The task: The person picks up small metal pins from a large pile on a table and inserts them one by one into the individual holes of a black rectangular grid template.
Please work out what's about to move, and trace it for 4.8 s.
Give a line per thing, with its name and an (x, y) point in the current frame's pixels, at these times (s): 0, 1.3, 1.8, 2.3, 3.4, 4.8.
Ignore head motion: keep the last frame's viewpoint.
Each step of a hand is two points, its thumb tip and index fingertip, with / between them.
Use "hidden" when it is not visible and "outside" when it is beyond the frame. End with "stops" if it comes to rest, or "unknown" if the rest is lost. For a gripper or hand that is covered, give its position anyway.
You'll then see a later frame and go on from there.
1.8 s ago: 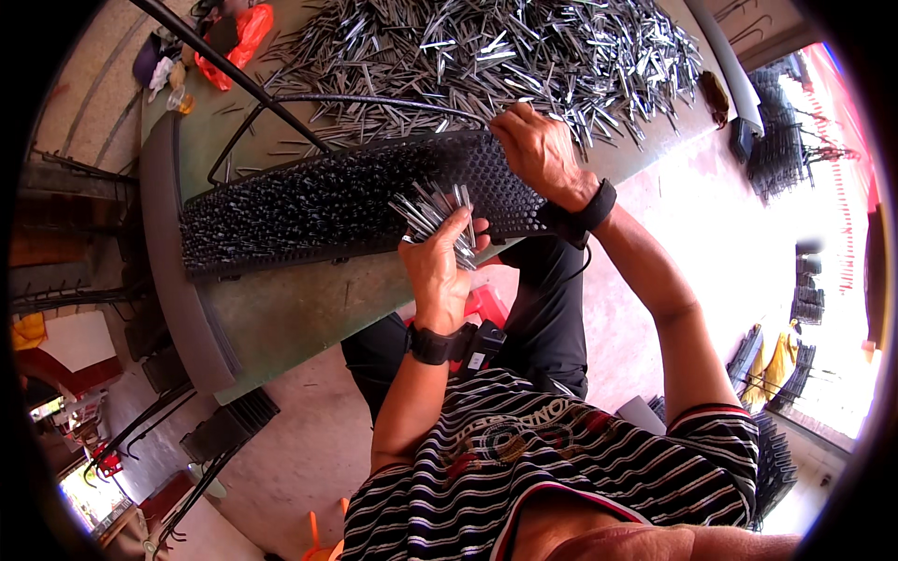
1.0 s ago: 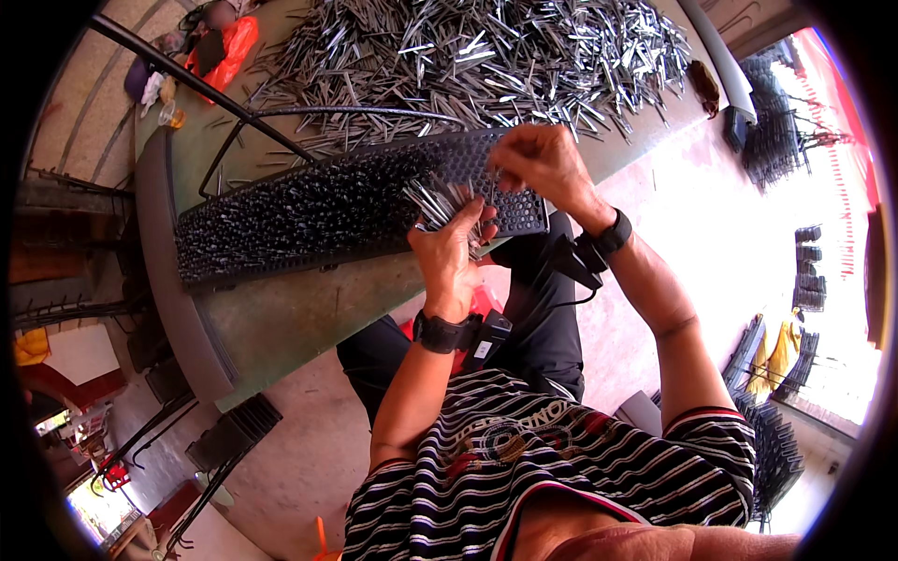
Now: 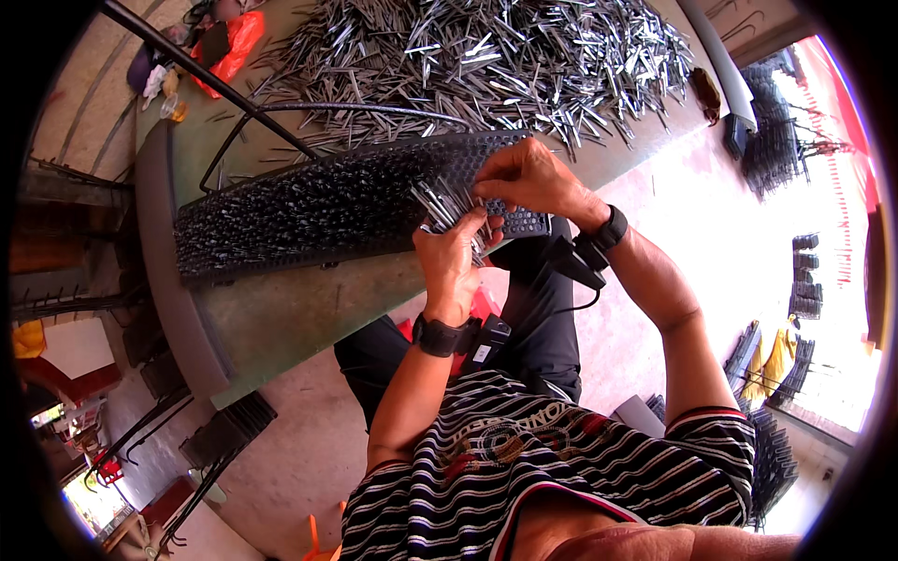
bundle of metal pins: (449, 212) (462, 213) (461, 211) (468, 211) (476, 213) (486, 216)
left hand: (483, 209)/(475, 198) (493, 213)/(486, 205) (491, 209)/(486, 201) (500, 210)/(494, 200) (503, 210)/(497, 196) (511, 217)/(507, 208)
right hand: (486, 178)/(488, 176) (529, 120)/(530, 111) (513, 149)/(513, 142) (538, 125)/(539, 113) (542, 133)/(544, 126) (548, 128)/(550, 124)

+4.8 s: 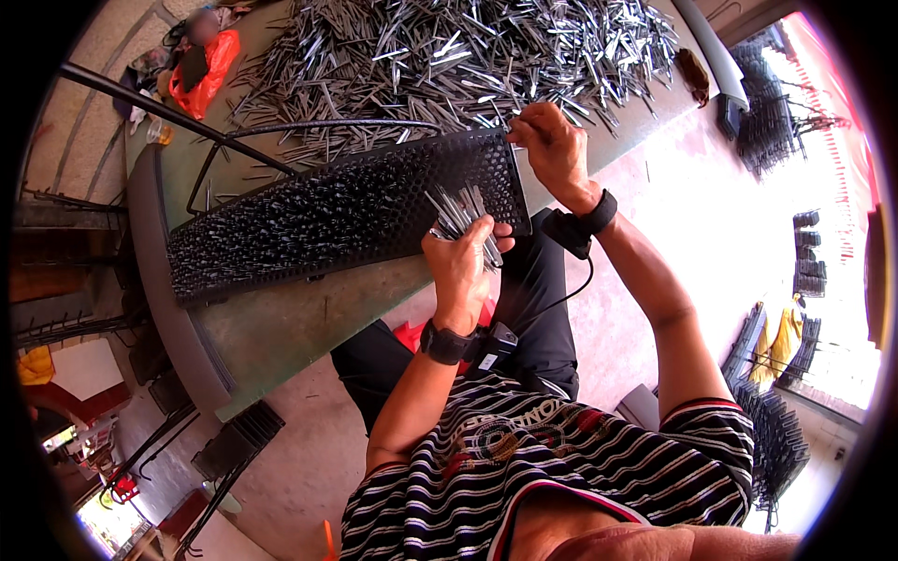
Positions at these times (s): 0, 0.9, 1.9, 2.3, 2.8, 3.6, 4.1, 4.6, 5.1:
bundle of metal pins: (463, 219) (427, 250) (412, 250) (421, 246) (411, 250) (405, 253) (408, 257) stops
left hand: (489, 218)/(484, 210) (457, 242)/(449, 230) (441, 241)/(433, 231) (448, 243)/(440, 225) (438, 243)/(434, 236) (436, 244)/(429, 234) (437, 254)/(429, 239) stops
right hand: (521, 124)/(523, 120) (476, 195)/(481, 194) (437, 176)/(441, 174) (447, 142)/(456, 128) (435, 150)/(439, 140) (437, 186)/(438, 184) (443, 153)/(446, 142) (429, 208)/(434, 203) (425, 165)/(429, 159)

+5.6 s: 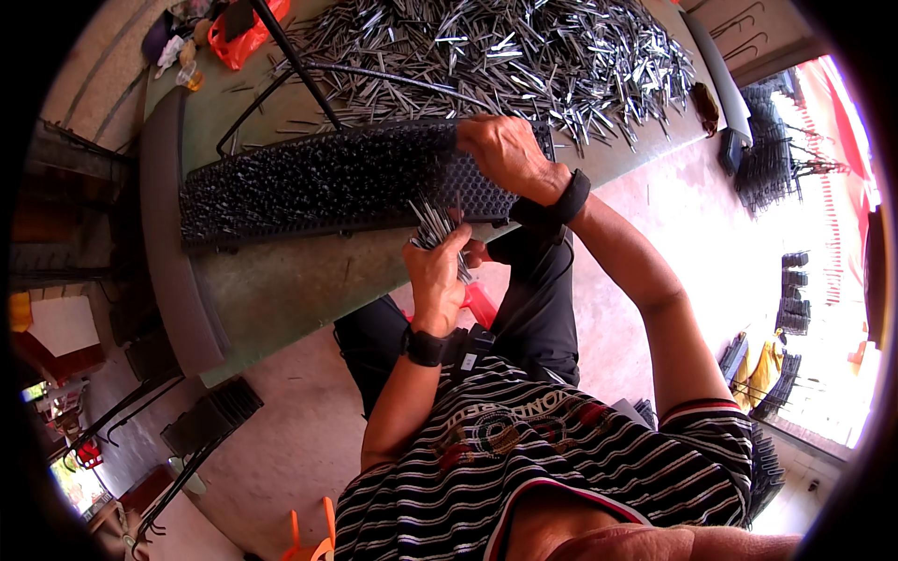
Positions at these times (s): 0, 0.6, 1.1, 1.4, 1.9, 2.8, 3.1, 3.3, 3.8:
small metal pin: hidden (476, 203) (485, 144) (482, 153) hidden hidden hidden hidden hidden
small metal pin: hidden hidden hidden hidden hidden hidden (459, 215) (460, 214) (471, 197)
left hand: (468, 226)/(461, 217) (478, 230)/(471, 216) (474, 241)/(468, 229) stops
right hand: (465, 143)/(469, 139) (481, 179)/(479, 182) (499, 139)/(499, 133) (493, 144)/(492, 139) (477, 152)/(477, 146) (475, 180)/(474, 184) (479, 144)/(484, 132) (472, 147)/(475, 140) (475, 171)/(476, 175)

